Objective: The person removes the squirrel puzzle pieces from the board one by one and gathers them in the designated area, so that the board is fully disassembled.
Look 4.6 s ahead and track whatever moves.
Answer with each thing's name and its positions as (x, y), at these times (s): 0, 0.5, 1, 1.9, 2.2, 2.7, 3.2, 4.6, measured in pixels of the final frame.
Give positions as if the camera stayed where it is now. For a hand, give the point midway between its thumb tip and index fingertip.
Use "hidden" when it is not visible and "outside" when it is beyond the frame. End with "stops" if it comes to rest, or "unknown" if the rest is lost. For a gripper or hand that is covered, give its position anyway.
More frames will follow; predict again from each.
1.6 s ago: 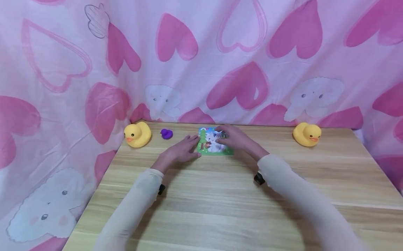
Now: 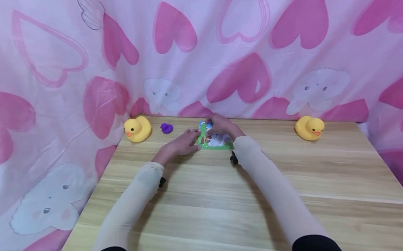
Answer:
puzzle piece with treetop and sky: (207, 127) (207, 126) (207, 126) (224, 124) (236, 126) (243, 128) hidden hidden
right hand: (206, 129) (206, 128) (206, 127) (225, 125) (238, 126) (244, 128) (223, 127) (215, 130)

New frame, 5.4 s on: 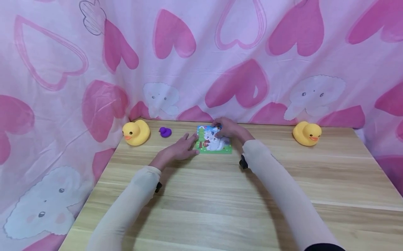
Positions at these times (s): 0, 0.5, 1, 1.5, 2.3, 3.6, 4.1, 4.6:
puzzle piece with blue sky and squirrel ear: (215, 130) (218, 130) (242, 131) (254, 134) (252, 133) hidden hidden hidden
right hand: (214, 132) (219, 130) (245, 132) (257, 134) (255, 133) (224, 134) stops

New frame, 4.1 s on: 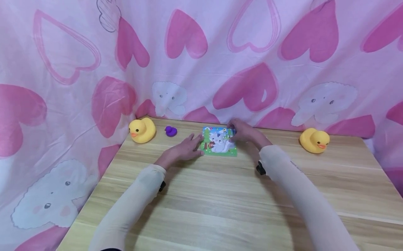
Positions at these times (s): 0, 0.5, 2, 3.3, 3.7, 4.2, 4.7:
puzzle piece with small trees and sky: (230, 132) (230, 132) (272, 138) hidden (272, 139) stops
right hand: (230, 135) (230, 134) (276, 139) (251, 137) (228, 137) (208, 139) (210, 141)

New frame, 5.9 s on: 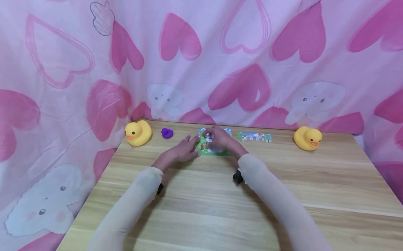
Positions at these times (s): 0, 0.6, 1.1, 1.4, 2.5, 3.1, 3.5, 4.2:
puzzle piece with tree and squirrel cheek: (206, 140) (206, 139) (208, 138) (214, 139) (243, 147) stops
right hand: (205, 142) (204, 142) (207, 140) (213, 140) (243, 149) (244, 148) (238, 146) (216, 142)

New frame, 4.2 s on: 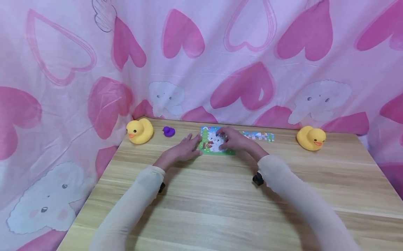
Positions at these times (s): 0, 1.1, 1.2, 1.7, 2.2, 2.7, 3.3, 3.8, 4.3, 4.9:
puzzle piece with white squirrel face: (218, 140) (217, 140) (218, 140) (218, 139) (219, 136) (250, 139) (260, 148) (259, 148) hidden hidden
right hand: (218, 141) (218, 138) (218, 138) (219, 139) (221, 136) (251, 138) (262, 147) (262, 147) (241, 142) (227, 142)

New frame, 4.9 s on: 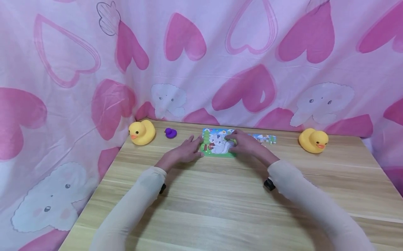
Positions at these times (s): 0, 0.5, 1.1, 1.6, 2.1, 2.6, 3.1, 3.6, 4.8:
puzzle piece with white squirrel tail: (229, 143) (229, 142) (230, 141) (229, 141) (239, 136) (269, 145) (276, 151) stops
right hand: (228, 144) (227, 144) (228, 143) (229, 142) (240, 137) (269, 144) (280, 152) (279, 153) (272, 148)

